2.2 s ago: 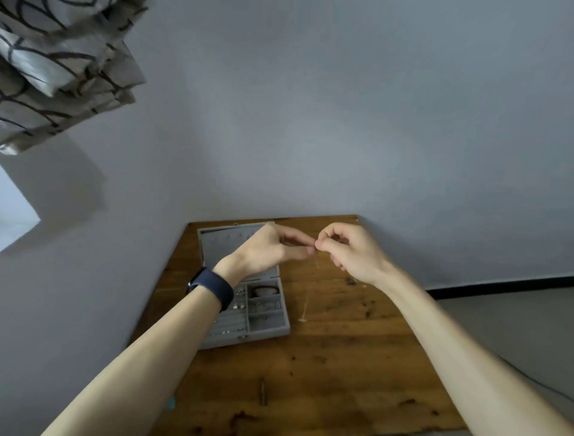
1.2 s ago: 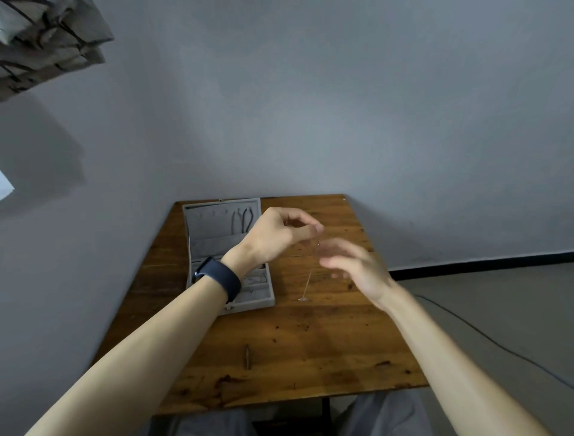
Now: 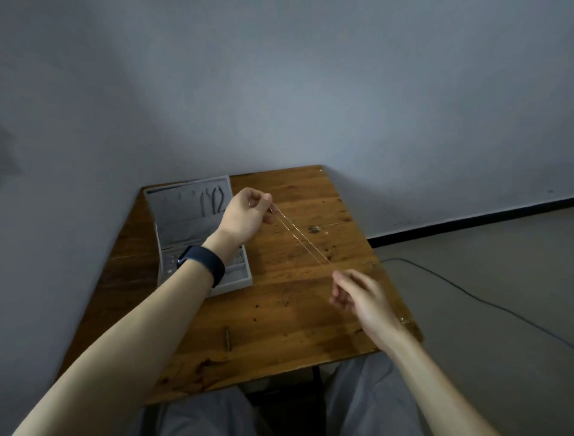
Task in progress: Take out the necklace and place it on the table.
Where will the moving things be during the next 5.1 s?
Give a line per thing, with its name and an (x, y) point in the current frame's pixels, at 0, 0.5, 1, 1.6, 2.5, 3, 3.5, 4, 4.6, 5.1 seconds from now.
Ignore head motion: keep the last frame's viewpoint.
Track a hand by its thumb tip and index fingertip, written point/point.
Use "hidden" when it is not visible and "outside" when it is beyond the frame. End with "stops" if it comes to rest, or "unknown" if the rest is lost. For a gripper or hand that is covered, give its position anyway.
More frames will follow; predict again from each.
thin chain necklace with small pendant: (302, 238) (360, 293) (374, 290) (376, 292) (372, 301) (377, 300) (375, 295) (378, 299) hidden hidden
left hand: (266, 192)/(267, 200) (335, 238)/(333, 243) (353, 243)/(350, 247) (354, 243)/(356, 239) (363, 266)/(358, 260) (353, 250)/(346, 248) (352, 246)/(345, 242) (346, 251)/(342, 248) (275, 269)/(278, 253) (178, 245)/(181, 229)
right hand: (335, 278)/(331, 289) (385, 329)/(384, 333) (389, 330)/(388, 335) (390, 331)/(390, 335) (389, 334)/(394, 337) (396, 336)/(396, 339) (394, 331)/(395, 337) (405, 345)/(401, 344) (305, 278)/(304, 270) (219, 232)/(219, 224)

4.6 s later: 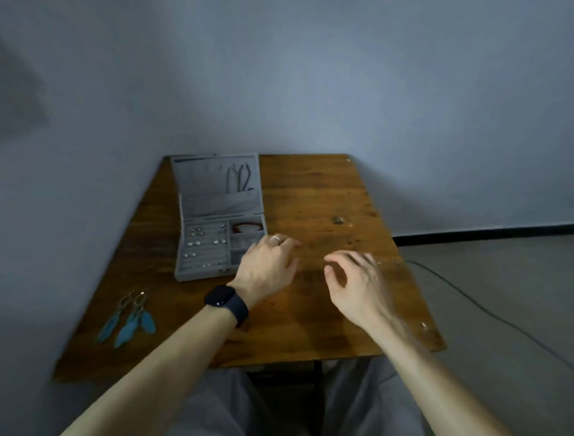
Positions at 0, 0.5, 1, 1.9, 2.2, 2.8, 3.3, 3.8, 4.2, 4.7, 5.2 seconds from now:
dark cord necklace with round white pendant: (231, 179) (231, 179) (231, 179) (230, 164) (222, 140) (237, 112) (282, 139) (289, 197) (307, 246) (340, 279) (356, 280)
left hand: (297, 255)/(300, 238) (199, 218)/(203, 202) (201, 175)/(203, 150) (200, 167)/(199, 146) (200, 169)/(201, 149) (237, 91)/(245, 90) (291, 83)/(285, 98) (268, 142)/(262, 154) (275, 186)/(265, 196) (325, 216)/(312, 219) (357, 220)/(344, 218)
right hand: (328, 267)/(327, 259) (243, 210)/(243, 202) (230, 173)/(237, 173) (228, 138)/(232, 144) (223, 115)/(223, 122) (235, 43)/(234, 51) (274, 160)/(269, 167) (334, 249)/(326, 255) (355, 308)/(346, 305) (388, 354)/(382, 341) (393, 347)/(390, 344)

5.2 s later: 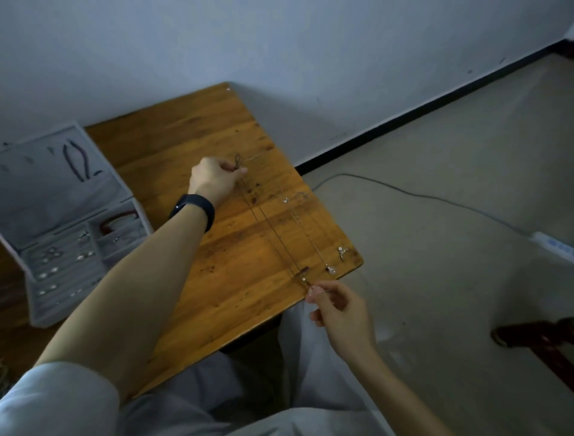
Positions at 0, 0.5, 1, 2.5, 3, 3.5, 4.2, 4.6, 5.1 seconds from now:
dark cord necklace with round white pendant: (271, 229) (278, 226) (278, 229) (265, 182) stops
dark red cord necklace with beads: (77, 161) (77, 161) (77, 161) (77, 161) (77, 161) (77, 161) (67, 163) (65, 158) outside
left hand: (247, 164)/(236, 166) (260, 163)/(249, 161) (259, 180)/(254, 166) (184, 228)/(175, 204) (44, 208)/(28, 181) (15, 146)/(1, 125) (9, 158)/(5, 147) (20, 158)/(12, 144) (19, 152)/(14, 134)
right hand: (315, 289)/(312, 287) (313, 277)/(312, 275) (307, 291)/(312, 275) (233, 239)/(228, 223) (99, 190)/(94, 172) (83, 163)/(78, 144) (77, 151)/(82, 149) (67, 141)/(72, 140) outside

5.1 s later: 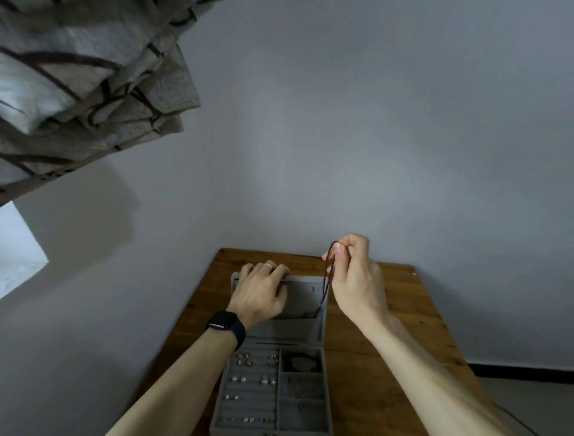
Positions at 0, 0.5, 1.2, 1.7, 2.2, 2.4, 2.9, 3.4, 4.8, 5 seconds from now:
dark red cord necklace with beads: (328, 274) (348, 286) outside outside outside outside outside outside outside outside
left hand: (287, 283)/(288, 269) (335, 292)/(343, 266) outside outside outside outside (347, 381)/(343, 409) (410, 416)/(420, 428) (439, 401)/(431, 399) (439, 406)/(428, 401)
right hand: (338, 247)/(339, 247) (372, 223)/(372, 227) outside outside outside outside outside outside outside outside

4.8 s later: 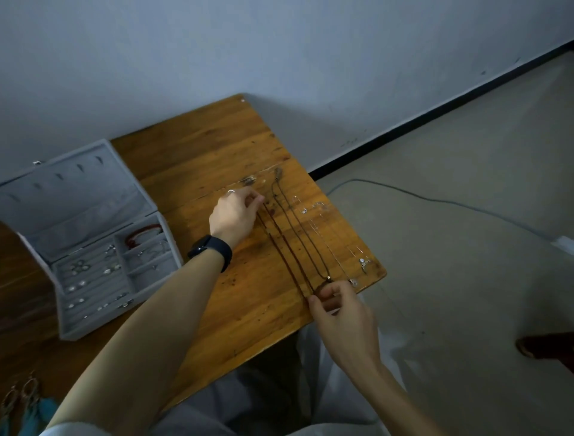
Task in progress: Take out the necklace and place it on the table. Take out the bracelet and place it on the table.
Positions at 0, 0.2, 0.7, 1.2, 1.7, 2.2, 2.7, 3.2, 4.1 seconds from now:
dark red cord necklace with beads: (287, 250) (287, 254) (291, 260) (289, 255) (292, 251) (295, 253) (268, 235) stops
red cord bracelet: (143, 235) (143, 235) (143, 235) (143, 235) (143, 235) (143, 235) (143, 235) (143, 235) (131, 233)
left hand: (261, 193)/(259, 196) (264, 198)/(259, 199) (266, 207)/(266, 202) (263, 198)/(257, 199) (266, 196)/(259, 196) (264, 203)/(263, 201) (238, 243)/(237, 224) (139, 292)/(135, 262) (113, 290)/(107, 265)
right hand: (312, 296)/(320, 295) (310, 295)/(319, 296) (308, 310)/(308, 303) (312, 310)/(314, 308) (320, 308)/(320, 306) (319, 311)/(319, 306) (291, 280)/(290, 276) (185, 273)/(180, 256) (118, 245)/(134, 240)

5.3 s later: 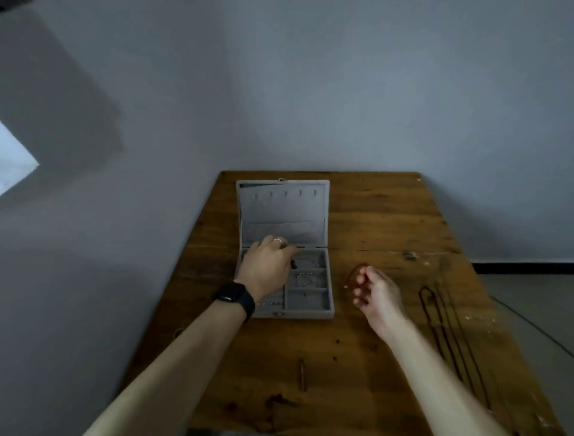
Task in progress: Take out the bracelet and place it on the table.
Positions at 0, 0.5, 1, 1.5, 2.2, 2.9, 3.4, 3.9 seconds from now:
red cord bracelet: (356, 276) (366, 287) (362, 288) (414, 325) (380, 281) stops
silver bracelet with red bead: (305, 263) (310, 261) (324, 257) (377, 354) (375, 363) (378, 335) (384, 303) (386, 306)
left hand: (288, 257)/(298, 246) (301, 254)/(302, 250) (325, 254)/(323, 252) (366, 346)/(373, 349) (363, 350)/(365, 349) (375, 328)/(377, 328) (371, 300)/(362, 298) (346, 315)/(342, 290)
right hand: (367, 270)/(357, 271) (377, 281)/(367, 282) (371, 287)/(363, 287) (424, 316)/(417, 312) (393, 276)/(392, 278) (392, 352)/(381, 338) (402, 296)/(400, 301) (405, 302)/(407, 299)

